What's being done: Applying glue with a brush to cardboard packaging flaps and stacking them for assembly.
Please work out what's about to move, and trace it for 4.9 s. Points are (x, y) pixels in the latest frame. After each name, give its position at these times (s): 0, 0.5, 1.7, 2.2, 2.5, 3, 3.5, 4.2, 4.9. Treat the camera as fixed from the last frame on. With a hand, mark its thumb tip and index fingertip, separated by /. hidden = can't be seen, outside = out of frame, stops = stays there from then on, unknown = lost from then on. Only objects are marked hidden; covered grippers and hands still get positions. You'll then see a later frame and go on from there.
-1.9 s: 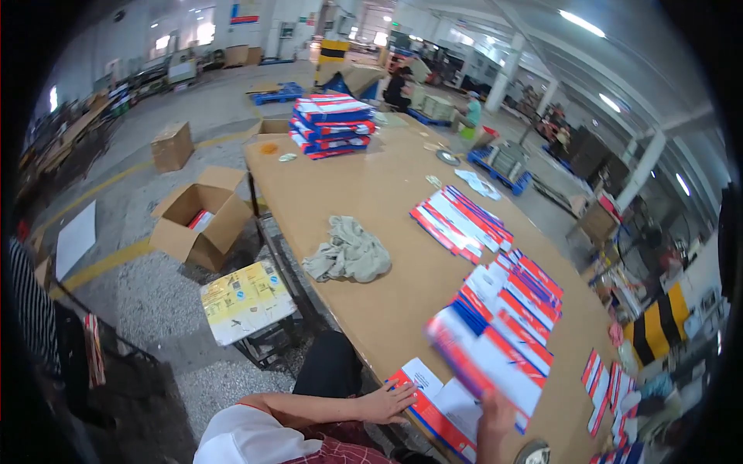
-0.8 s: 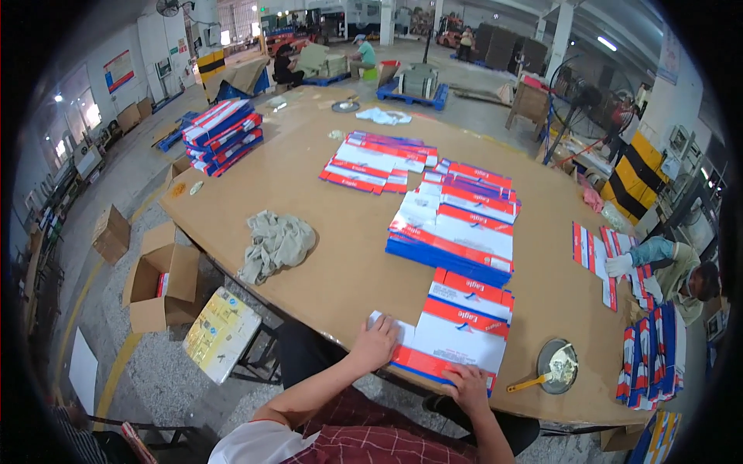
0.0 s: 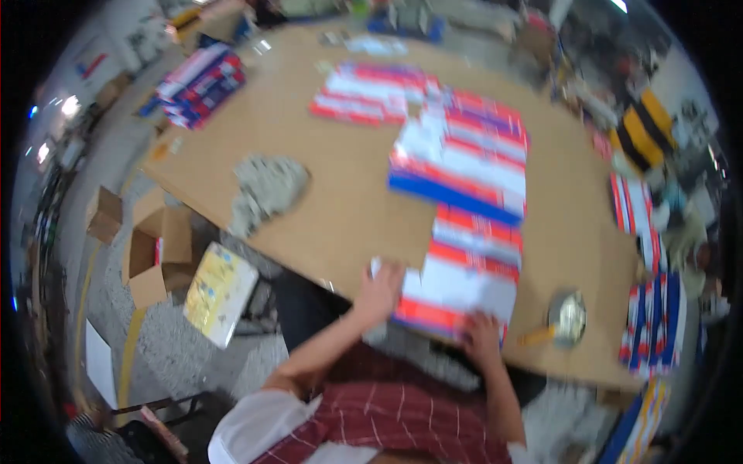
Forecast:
yellow glue brush: (539, 336) (539, 336) (579, 325) (586, 331) (584, 331) (560, 300) (447, 281) (446, 283) (453, 278)
left hand: (394, 289)/(400, 267) (379, 295)/(393, 283) (370, 290)/(380, 286) (367, 290)/(379, 287) (371, 292)/(383, 288) (379, 297)/(392, 293) (387, 304)/(392, 299) unknown
right hand: (459, 342)/(462, 327) (450, 349)/(452, 334) (582, 326)/(578, 322) (597, 334)/(589, 332) (595, 345)/(589, 338) (577, 310)/(567, 301) (460, 274)/(450, 284) (453, 270)/(444, 284) (467, 264)/(454, 279)

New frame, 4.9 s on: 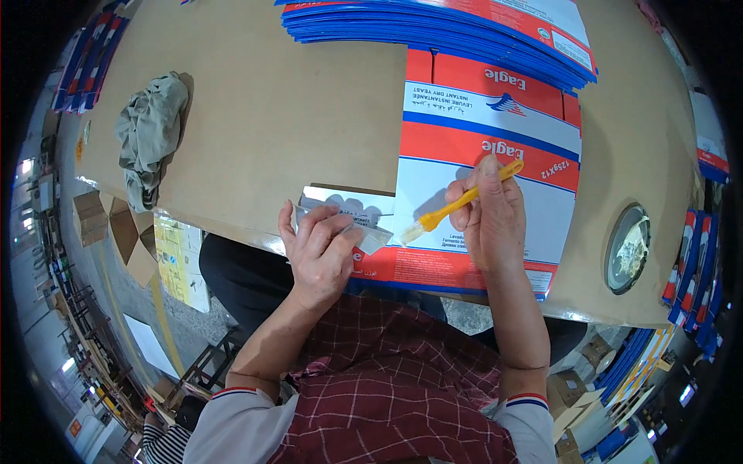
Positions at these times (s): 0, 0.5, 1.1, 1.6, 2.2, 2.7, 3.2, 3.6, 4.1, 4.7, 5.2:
yellow glue brush: (462, 202) (452, 197) (472, 176) (531, 175) (567, 324) (502, 304) (492, 259) (488, 242) (488, 252) (488, 249) (467, 263)
flat Eagle carton: (488, 9) (488, 9) (488, 9) (488, 9) outside (451, 185) (496, 215) (497, 211) stops
left hand: (349, 237)/(354, 233) (347, 235)/(353, 232) (371, 237)/(376, 220) (369, 246)/(374, 215) (357, 24)/(377, 4) (348, 289)/(378, 269) (352, 219)/(360, 189) (356, 235)/(374, 203) (381, 243)/(379, 211) (373, 244)/(376, 221) (354, 246)/(364, 252)
right hand: (492, 162)/(466, 188) (485, 164)/(459, 186) (523, 149)/(498, 159) (566, 168)/(551, 172) (602, 300)/(594, 310) (556, 283)/(535, 295) (532, 237)/(517, 247) (526, 242)/(512, 240) (527, 246)/(516, 249) (527, 246)/(516, 250) (485, 259)/(480, 256)

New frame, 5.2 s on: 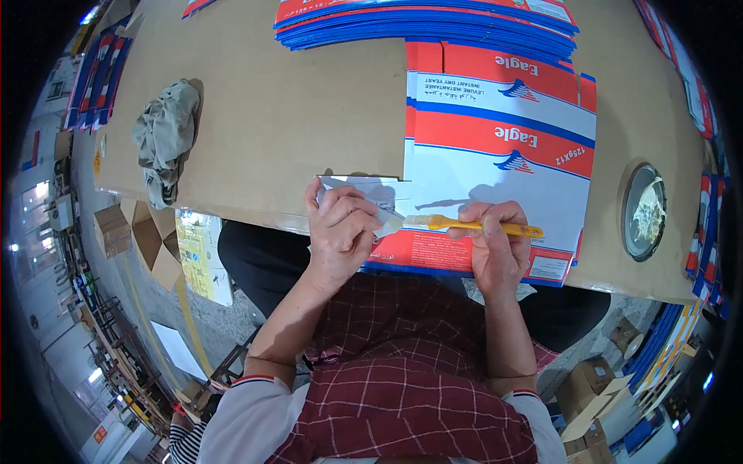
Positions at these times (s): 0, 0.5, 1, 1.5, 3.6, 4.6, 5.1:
yellow glue brush: (474, 226) (464, 234) (459, 240) (468, 227) (482, 205) (488, 185) (492, 186)
left hand: (364, 221)/(373, 225) (362, 225)/(373, 227) (364, 224)/(375, 225) (362, 222)/(371, 226) (362, 221)/(368, 225) (355, 215)/(365, 195) (188, 158)/(182, 157)
right hand: (491, 221)/(486, 218) (471, 233)/(473, 228) (469, 240)/(474, 237) (479, 226)/(474, 219) (520, 194)/(504, 194) (528, 179)/(509, 174) (526, 180)/(512, 173)

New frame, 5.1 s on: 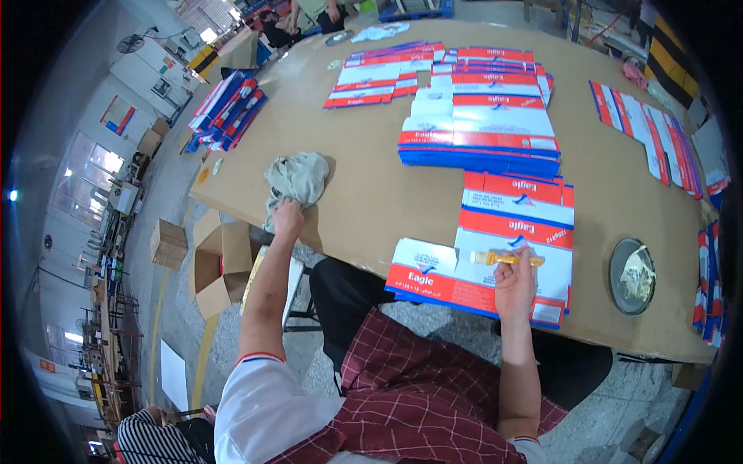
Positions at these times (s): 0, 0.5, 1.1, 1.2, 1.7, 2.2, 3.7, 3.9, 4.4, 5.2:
yellow glue brush: (507, 259) (510, 262) (511, 259) (513, 260) (519, 259) (506, 265) (519, 261) (515, 266) (521, 260) (522, 256)
grey-green cloth rag: (296, 183) (303, 179) (429, 241) (427, 244) (354, 191) (327, 199) stops
flat Eagle carton: (497, 119) (497, 119) (497, 119) (497, 119) (497, 119) (496, 120) (471, 303) stops
flat Eagle carton: hidden hidden hidden hidden hidden hidden (498, 114) (498, 114) (501, 104) (502, 97)
left hand: (297, 209)/(292, 206) (311, 183)/(285, 175) (441, 284)/(444, 255) (444, 279)/(443, 251) (352, 195)/(343, 157) (450, 162)/(443, 117) (437, 232)/(447, 205) (466, 171)/(479, 146) (462, 151)/(484, 128) (457, 146)/(459, 126)
right hand: (529, 253)/(520, 250) (530, 253)/(522, 251) (533, 255)/(523, 252) (536, 256)/(525, 253) (538, 254)/(530, 252) (523, 258)/(516, 257) (539, 250)/(531, 249) (534, 253)/(526, 252) (538, 250)/(530, 250) (541, 243)/(534, 244)

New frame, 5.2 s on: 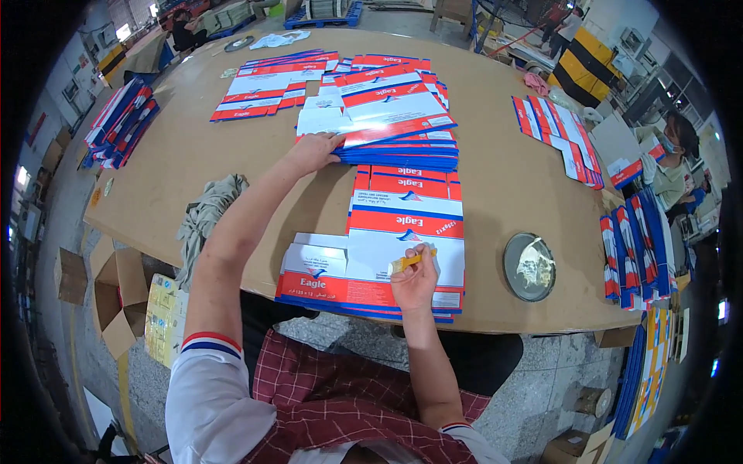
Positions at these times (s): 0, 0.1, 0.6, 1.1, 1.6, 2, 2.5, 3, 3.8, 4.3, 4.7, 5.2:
yellow glue brush: (411, 261) (410, 260) (407, 286) (403, 310) (407, 285) (410, 296) (409, 290) (401, 290) (382, 279) (378, 285) stops
flat Eagle carton: (389, 107) (383, 111) (398, 233) (394, 230) (403, 226) stops
flat Eagle carton: hidden hidden (340, 162) (340, 162) (342, 156) (362, 93) (363, 149) stops
left hand: (340, 157)/(344, 137) (330, 155)/(331, 141) (309, 306)/(323, 289) (311, 299)/(325, 281) (338, 189)/(342, 195) (312, 69)/(311, 71) (322, 266)/(339, 243) (326, 278)/(327, 247) (320, 292)/(322, 287) stops
right hand: (430, 247)/(422, 248) (427, 246)/(419, 247) (430, 266)/(420, 267) (429, 284)/(415, 289) (429, 271)/(419, 275) (432, 281)/(424, 283) (433, 274)/(424, 275) (429, 283)/(416, 282) (394, 272)/(387, 277) (373, 284)/(377, 285) (365, 286)/(374, 283) (360, 285)/(370, 283)

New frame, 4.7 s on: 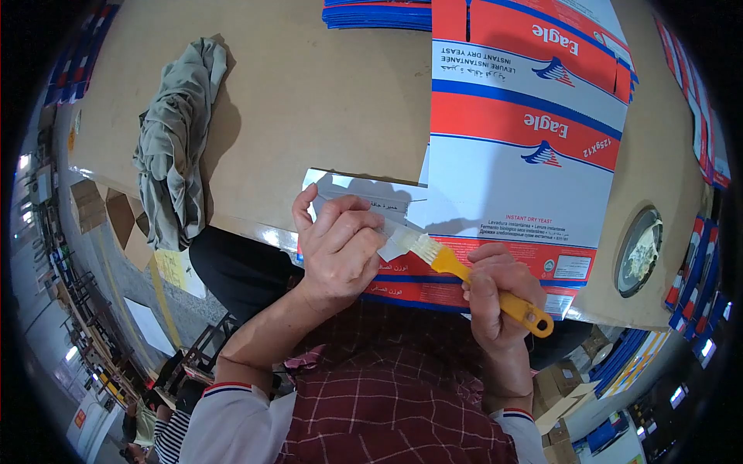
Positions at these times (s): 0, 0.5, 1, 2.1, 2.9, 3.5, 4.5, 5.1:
yellow glue brush: (478, 283) (471, 286) (498, 257) (502, 230) (508, 216) (484, 238) (486, 246) (482, 263)
right hand: (456, 277)/(473, 278) (447, 279)/(467, 283) (505, 252)/(504, 260) (524, 214)/(499, 224) (542, 201)/(513, 209) (485, 227)/(475, 238) (472, 239)/(483, 250) (464, 259)/(480, 265)

